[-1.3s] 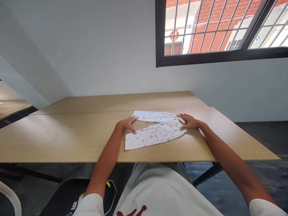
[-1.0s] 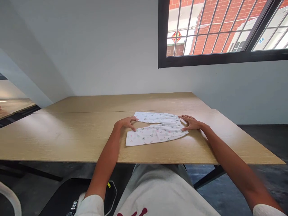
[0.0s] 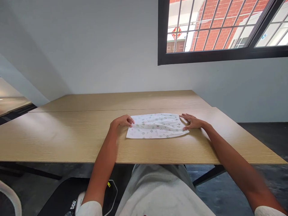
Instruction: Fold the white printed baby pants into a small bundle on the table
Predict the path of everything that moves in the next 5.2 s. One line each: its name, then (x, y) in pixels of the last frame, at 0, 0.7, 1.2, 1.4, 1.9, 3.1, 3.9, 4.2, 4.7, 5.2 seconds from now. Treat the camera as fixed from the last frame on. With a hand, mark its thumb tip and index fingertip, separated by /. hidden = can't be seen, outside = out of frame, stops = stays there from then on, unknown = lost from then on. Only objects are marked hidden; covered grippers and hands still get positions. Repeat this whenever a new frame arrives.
white printed baby pants: (158, 126) (157, 126) (158, 127) (158, 127) (159, 129) (158, 133) (151, 137) stops
left hand: (132, 127)/(133, 125) (131, 131)/(135, 119) unknown
right hand: (183, 130)/(179, 116) (182, 130)/(179, 117) (182, 130)/(179, 117) (182, 130)/(179, 117) (183, 130)/(179, 115) (169, 133)/(165, 123) (139, 185)/(135, 182) (141, 194)/(135, 192) (144, 201)/(142, 205) (154, 204)/(148, 211)

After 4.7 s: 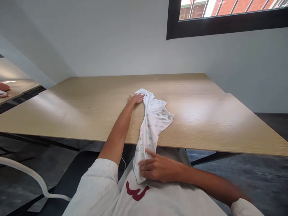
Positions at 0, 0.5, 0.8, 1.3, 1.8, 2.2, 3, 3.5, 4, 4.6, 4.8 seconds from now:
white printed baby pants: (152, 123) (153, 123) (154, 123) (155, 123) (157, 123) (157, 124) (152, 120) (150, 118) (161, 111) (170, 108) (168, 106)
left hand: (144, 97)/(145, 95) (146, 96)/(143, 95) (147, 98)/(143, 93) (148, 97)/(143, 92) (147, 97)/(143, 92) (148, 97)/(143, 92) (147, 97)/(145, 95) (145, 115)/(144, 99) (152, 111)/(148, 101) (152, 125)/(158, 113) (147, 115)/(155, 108)
right hand: (145, 175)/(144, 178) (154, 179)/(148, 183) (161, 181)/(155, 186) (159, 176)/(159, 184) (176, 190)/(174, 198) (183, 195)/(181, 204) (140, 168)/(138, 174) (150, 127)/(147, 118) (167, 113)/(167, 103) (177, 103)/(179, 100) (177, 103)/(180, 100)

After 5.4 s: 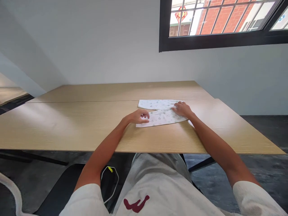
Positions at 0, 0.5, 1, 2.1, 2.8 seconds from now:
white printed baby pants: (162, 112) (163, 113) (164, 113) (163, 106) (159, 112)
left hand: (149, 121)/(148, 120) (147, 119)/(145, 109) (146, 129)/(147, 123) (139, 104)/(139, 106) (137, 114)/(137, 102)
right hand: (173, 108)/(174, 106) (173, 112)/(174, 106) (177, 114)/(181, 113) (187, 108)/(186, 108) (180, 105)/(177, 106)

